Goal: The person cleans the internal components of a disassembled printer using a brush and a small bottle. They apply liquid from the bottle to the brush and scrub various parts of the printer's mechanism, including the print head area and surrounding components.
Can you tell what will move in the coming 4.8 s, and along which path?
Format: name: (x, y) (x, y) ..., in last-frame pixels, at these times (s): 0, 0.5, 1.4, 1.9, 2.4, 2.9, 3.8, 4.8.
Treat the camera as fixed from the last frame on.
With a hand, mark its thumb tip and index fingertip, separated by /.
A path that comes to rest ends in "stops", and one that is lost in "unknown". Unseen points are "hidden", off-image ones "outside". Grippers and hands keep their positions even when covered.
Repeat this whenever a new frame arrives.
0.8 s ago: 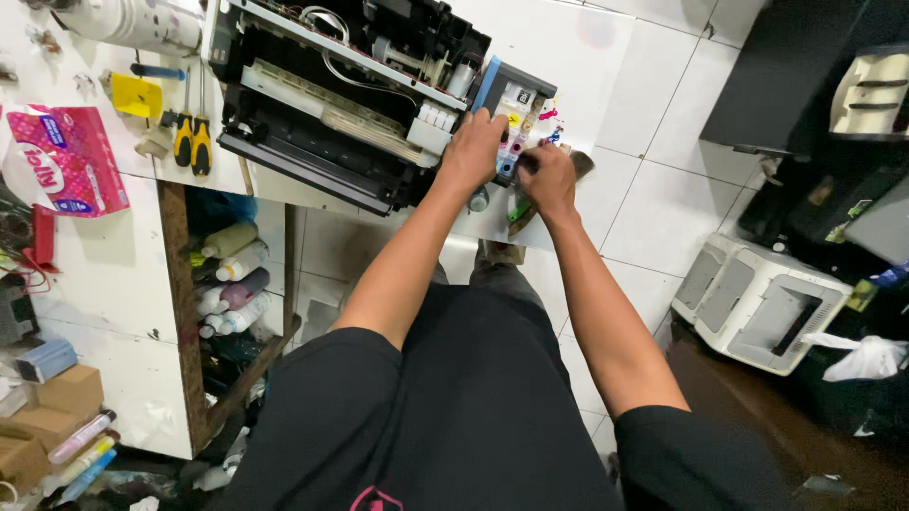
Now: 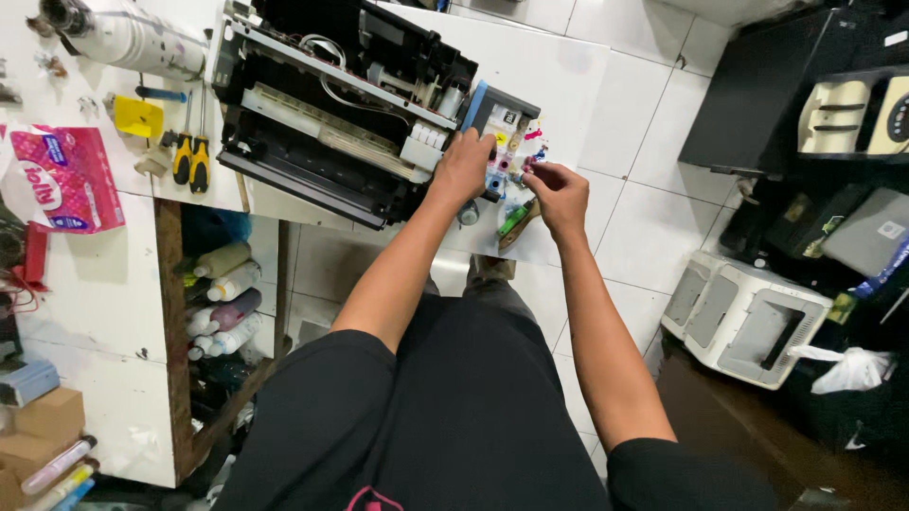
small dark stick-like tool: (537, 170) (515, 170) (528, 170) (517, 189) (511, 190) hidden hidden (560, 284)
right hand: (520, 175)/(532, 161) (503, 170)/(506, 158) (519, 168)/(523, 159) (510, 186)/(512, 182) (498, 189)/(500, 186) (501, 183)/(501, 181) (496, 189)/(495, 184) (546, 285)/(548, 273)

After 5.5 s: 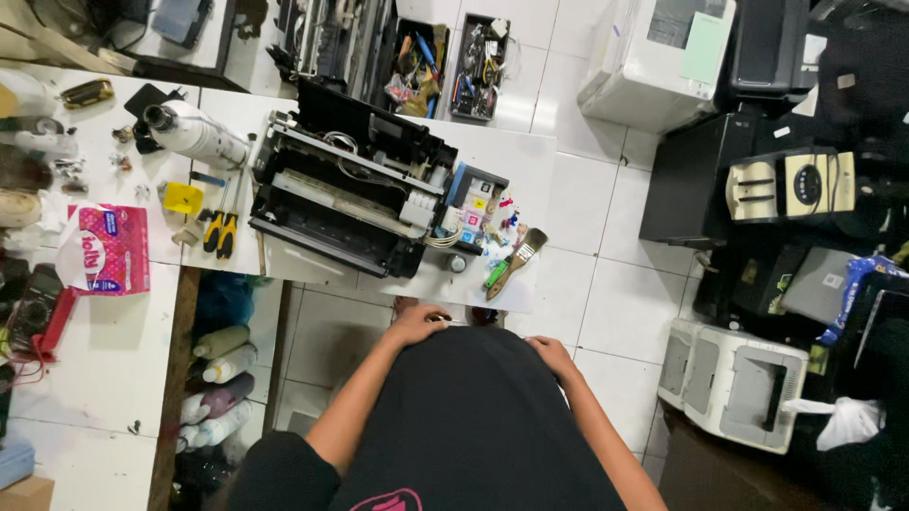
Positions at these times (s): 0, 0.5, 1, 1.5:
left hand: (450, 324)/(450, 314) (407, 312)/(405, 306) (401, 323)/(401, 317) (390, 341)/(388, 334)
right hand: (525, 334)/(524, 337) (522, 335)/(522, 335) (522, 336)/(523, 334) (490, 349)/(493, 346)

